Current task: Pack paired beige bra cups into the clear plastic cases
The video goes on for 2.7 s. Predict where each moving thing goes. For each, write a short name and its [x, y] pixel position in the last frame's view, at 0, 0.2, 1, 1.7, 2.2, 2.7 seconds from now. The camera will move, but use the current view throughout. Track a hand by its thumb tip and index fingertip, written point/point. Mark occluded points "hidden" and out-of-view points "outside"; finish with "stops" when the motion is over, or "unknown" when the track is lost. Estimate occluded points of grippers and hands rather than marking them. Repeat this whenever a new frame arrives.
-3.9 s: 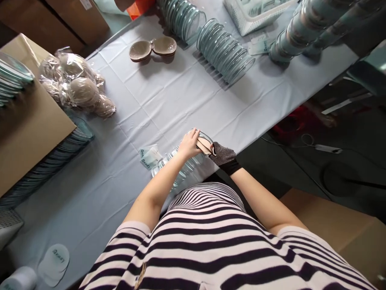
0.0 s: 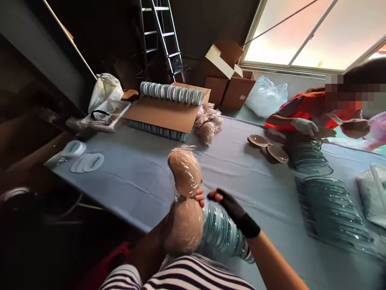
stack of beige bra cups: hidden [196, 223] [199, 187] [205, 178] [249, 166] [266, 161]
right hand: [214, 193]/[208, 195] [217, 178]/[208, 172] [239, 195]/[236, 199] [247, 182]/[246, 189] [266, 179]/[266, 180] [302, 157]/[304, 156]

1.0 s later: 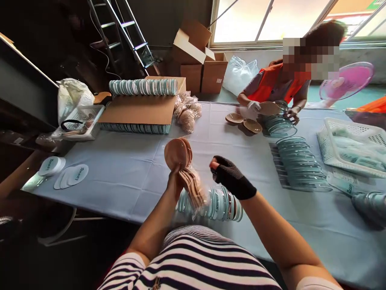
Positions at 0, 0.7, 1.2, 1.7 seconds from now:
stack of beige bra cups: [185, 169] [191, 161] [230, 142] [242, 134]
left hand: [179, 157]/[184, 155] [186, 157]/[187, 156] [224, 143]/[223, 145] [231, 131]/[230, 133]
right hand: [210, 163]/[210, 168] [222, 154]/[223, 160] [245, 149]/[246, 151] [269, 123]/[272, 122]

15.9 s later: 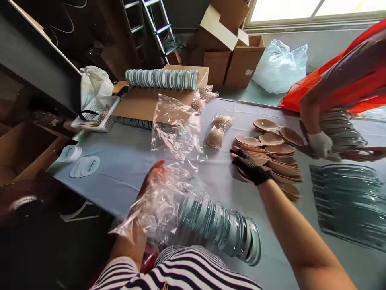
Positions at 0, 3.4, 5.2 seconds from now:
wrapped bundle of beige bra cups: [217, 132] [177, 171] hidden
right hand: [233, 157]/[230, 150] [197, 165]/[200, 171] [226, 209]/[218, 216]

